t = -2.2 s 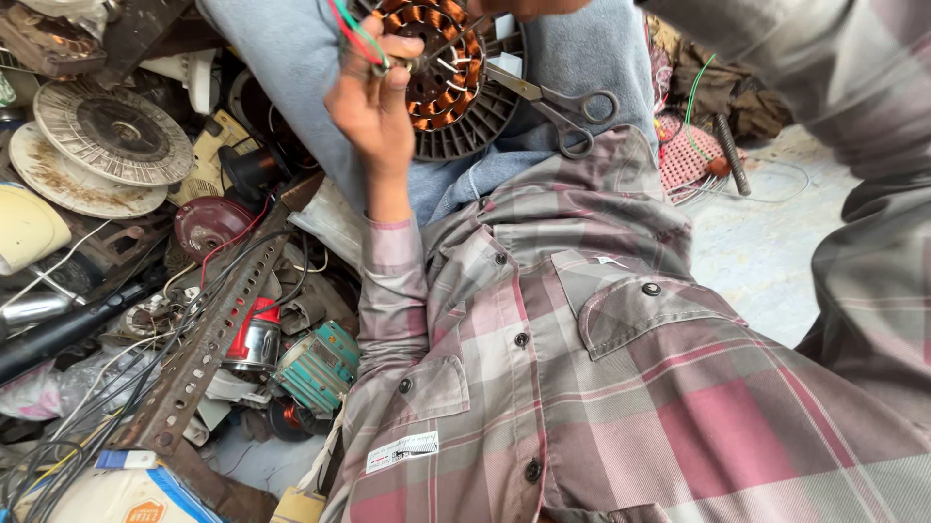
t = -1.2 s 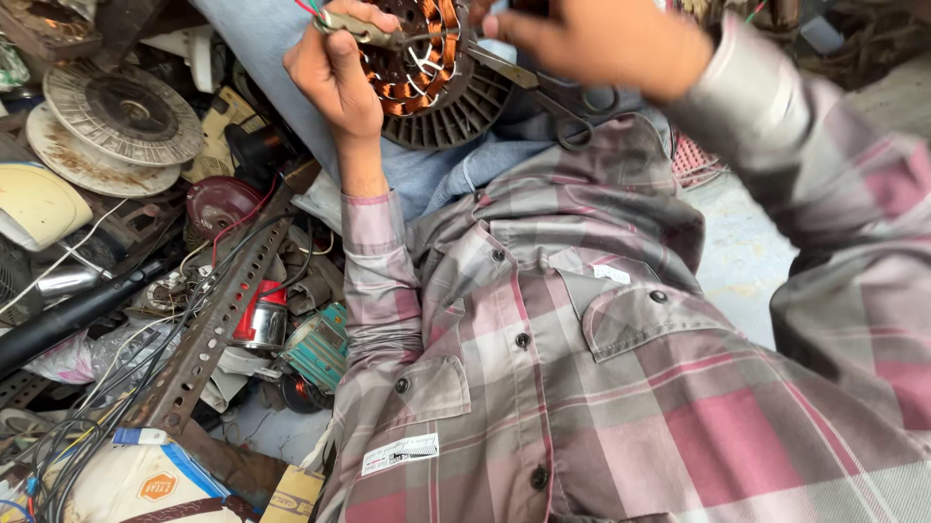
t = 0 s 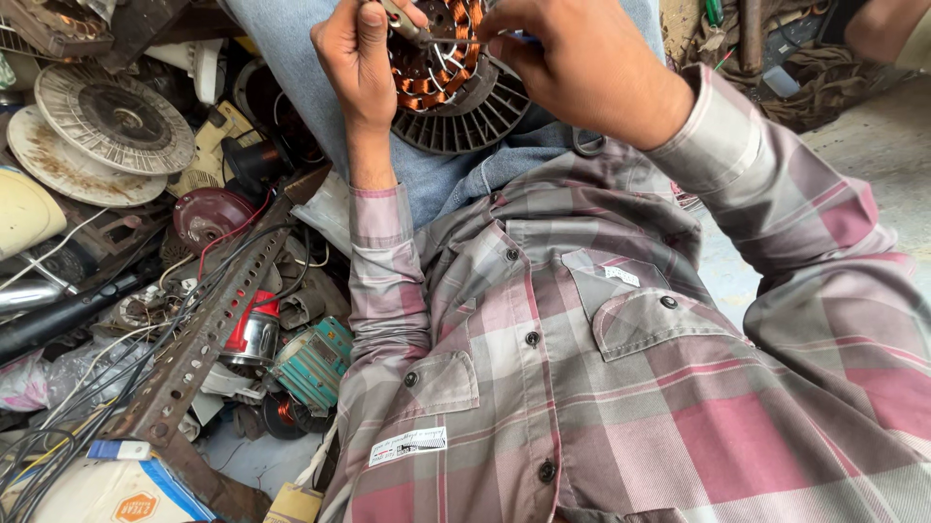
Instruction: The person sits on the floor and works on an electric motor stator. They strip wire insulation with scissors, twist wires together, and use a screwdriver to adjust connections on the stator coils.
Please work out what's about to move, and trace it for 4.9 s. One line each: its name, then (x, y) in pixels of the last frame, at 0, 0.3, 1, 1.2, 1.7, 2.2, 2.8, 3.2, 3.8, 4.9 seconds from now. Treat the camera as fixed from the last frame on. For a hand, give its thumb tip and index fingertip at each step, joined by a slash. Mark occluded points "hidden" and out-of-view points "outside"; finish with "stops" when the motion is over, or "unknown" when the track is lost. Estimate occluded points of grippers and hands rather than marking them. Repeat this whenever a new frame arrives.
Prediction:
left hand: (370, 6)/(408, 13) (372, 5)/(407, 14) (380, 1)/(412, 5) outside/(411, 11) (379, 1)/(410, 13) outside/(412, 10) outside outside/(413, 7) outside/(415, 4) outside/(410, 2)
right hand: (502, 51)/(497, 38) (492, 44)/(486, 27) (502, 40)/(490, 26) (508, 39)/(492, 25) (504, 46)/(491, 34) (506, 50)/(493, 35) (503, 33)/(490, 25) (509, 25)/(503, 11) (502, 35)/(494, 24) (497, 29)/(491, 21)

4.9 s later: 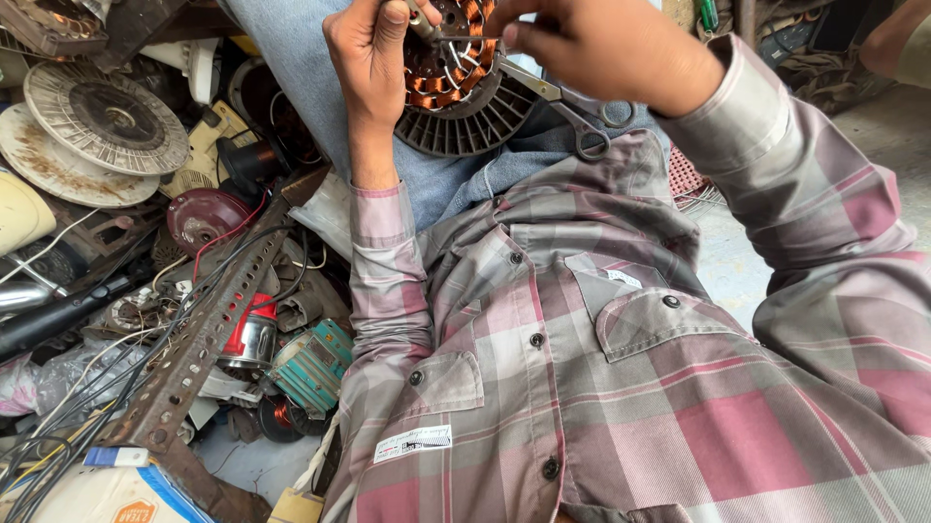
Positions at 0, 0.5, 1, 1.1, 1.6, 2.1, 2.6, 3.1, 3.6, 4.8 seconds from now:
copper-wound motor stator with shaft and lead wires: (439, 45) (435, 40) (444, 15) (442, 19) (435, 36) (446, 25) (439, 15) (441, 12) (446, 12) outside
blue-handled screwdriver: (487, 38) (563, 35) (580, 59) (580, 59) (581, 53) (521, 104) (493, 67) (496, 59) (476, 88) (478, 63)
left hand: (402, 3)/(426, 11) outside/(416, 8) outside outside (388, 4)/outside outside (386, 7)/outside (383, 5)/outside (387, 6)/outside outside
right hand: (511, 39)/(504, 31) (567, 49)/(560, 24) (578, 144)/(578, 121) (579, 157)/(579, 127) (593, 94)/(594, 43) (559, 140)/(537, 103) (521, 108)/(503, 71) (521, 84)/(500, 59) (485, 127)/(485, 98) (486, 103)/(490, 91)

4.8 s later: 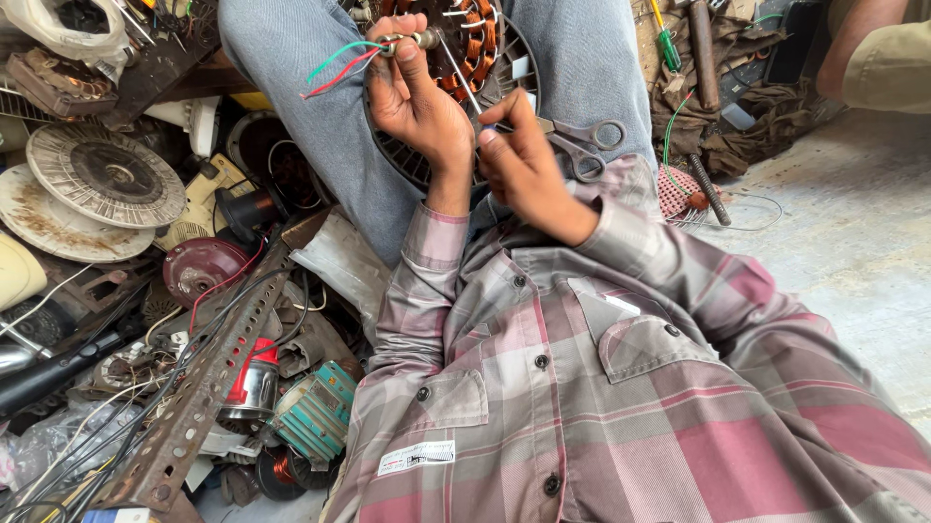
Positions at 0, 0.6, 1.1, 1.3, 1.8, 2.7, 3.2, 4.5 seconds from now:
copper-wound motor stator with shaft and lead wires: (448, 41) (452, 55) (436, 79) (442, 88) (452, 105) (460, 98) (442, 91) (442, 95)
blue-handled screwdriver: (474, 102) (543, 64) (509, 142) (508, 143) (509, 156) (488, 145) (529, 68) hidden
left hand: (404, 40)/(408, 24) (433, 64)/(440, 50) (438, 90)/(434, 76) (440, 100)/(434, 85) (445, 123)/(441, 112) (437, 111)/(421, 120) (448, 115)/(422, 111) (459, 102)/(401, 78)
right hand: (483, 137)/(486, 126) (546, 105)/(558, 70) (520, 160)/(517, 140) (520, 164)/(517, 148) (521, 173)/(514, 159) (490, 177)/(492, 167) (518, 90)/(512, 68) (483, 120)/(466, 92)

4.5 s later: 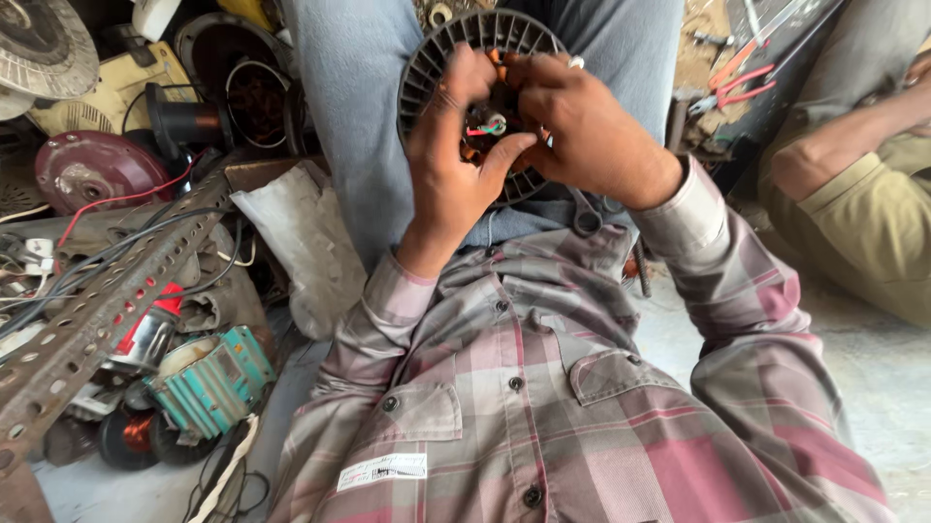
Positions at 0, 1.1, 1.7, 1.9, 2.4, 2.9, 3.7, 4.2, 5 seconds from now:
left hand: (517, 127)/(478, 82) (523, 148)/(522, 137) (517, 138)/(517, 125) (518, 136)/(517, 122) (515, 144)/(513, 129) (513, 141)/(519, 130) (518, 144)/(527, 133) (521, 143)/(528, 131) (514, 139)/(512, 133)
right hand: (520, 147)/(515, 115) (538, 171)/(547, 172) (541, 161)/(554, 149) (528, 153)/(534, 140) (529, 146)/(538, 132) (531, 147)/(546, 129) (532, 138)/(555, 127) (530, 153)/(534, 150) (520, 152)/(533, 137)

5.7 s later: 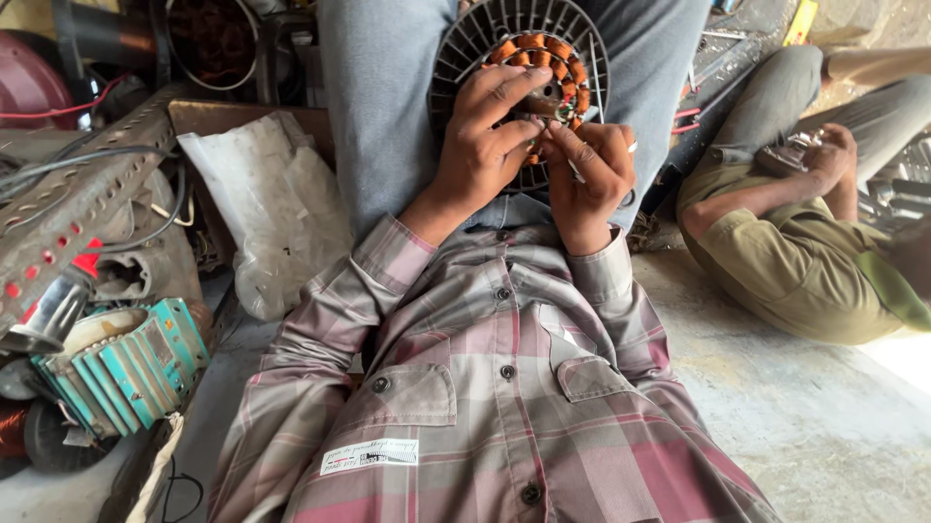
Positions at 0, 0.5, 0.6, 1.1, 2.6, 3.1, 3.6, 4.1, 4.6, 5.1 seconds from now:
copper-wound motor stator with shaft and lead wires: (532, 94) (532, 95) (532, 93) (531, 95) (538, 105) (511, 137) (535, 124) (521, 126) stops
black ribbed plastic spool: (519, 94) (519, 94) (519, 94) (519, 94) (531, 97) (505, 121) (528, 111) (516, 111) stops
left hand: (538, 132)/(536, 126) (540, 138)/(539, 129) (542, 139)/(540, 130) (545, 141)/(539, 130) (606, 14)/outside (550, 66)/(532, 20) (588, 52)/outside (549, 66)/(547, 5) (498, 26)/(509, 4) outside
right hand: (544, 142)/(552, 124) (544, 142)/(554, 133) (539, 153)/(558, 137) (548, 162)/(554, 156) (607, 153)/(629, 134) (584, 178)/(600, 151) (603, 144)/(607, 120) outside outside (761, 73)/(736, 44)

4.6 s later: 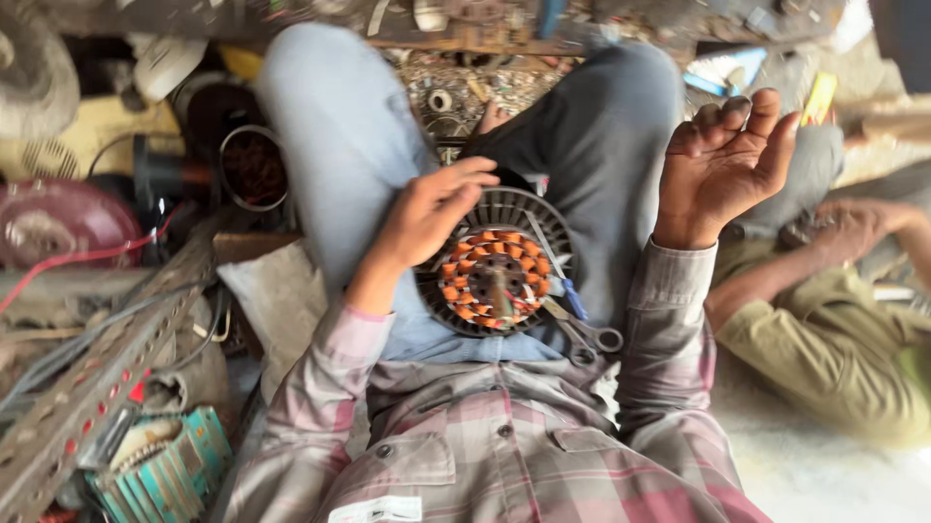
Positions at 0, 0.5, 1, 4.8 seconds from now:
left hand: (478, 189)/(491, 163) (486, 164)/(496, 147) (488, 162)/(498, 148) (485, 144)/(495, 129)
right hand: (791, 114)/(766, 94) (745, 206)/(714, 183) (740, 212)/(713, 193) outside

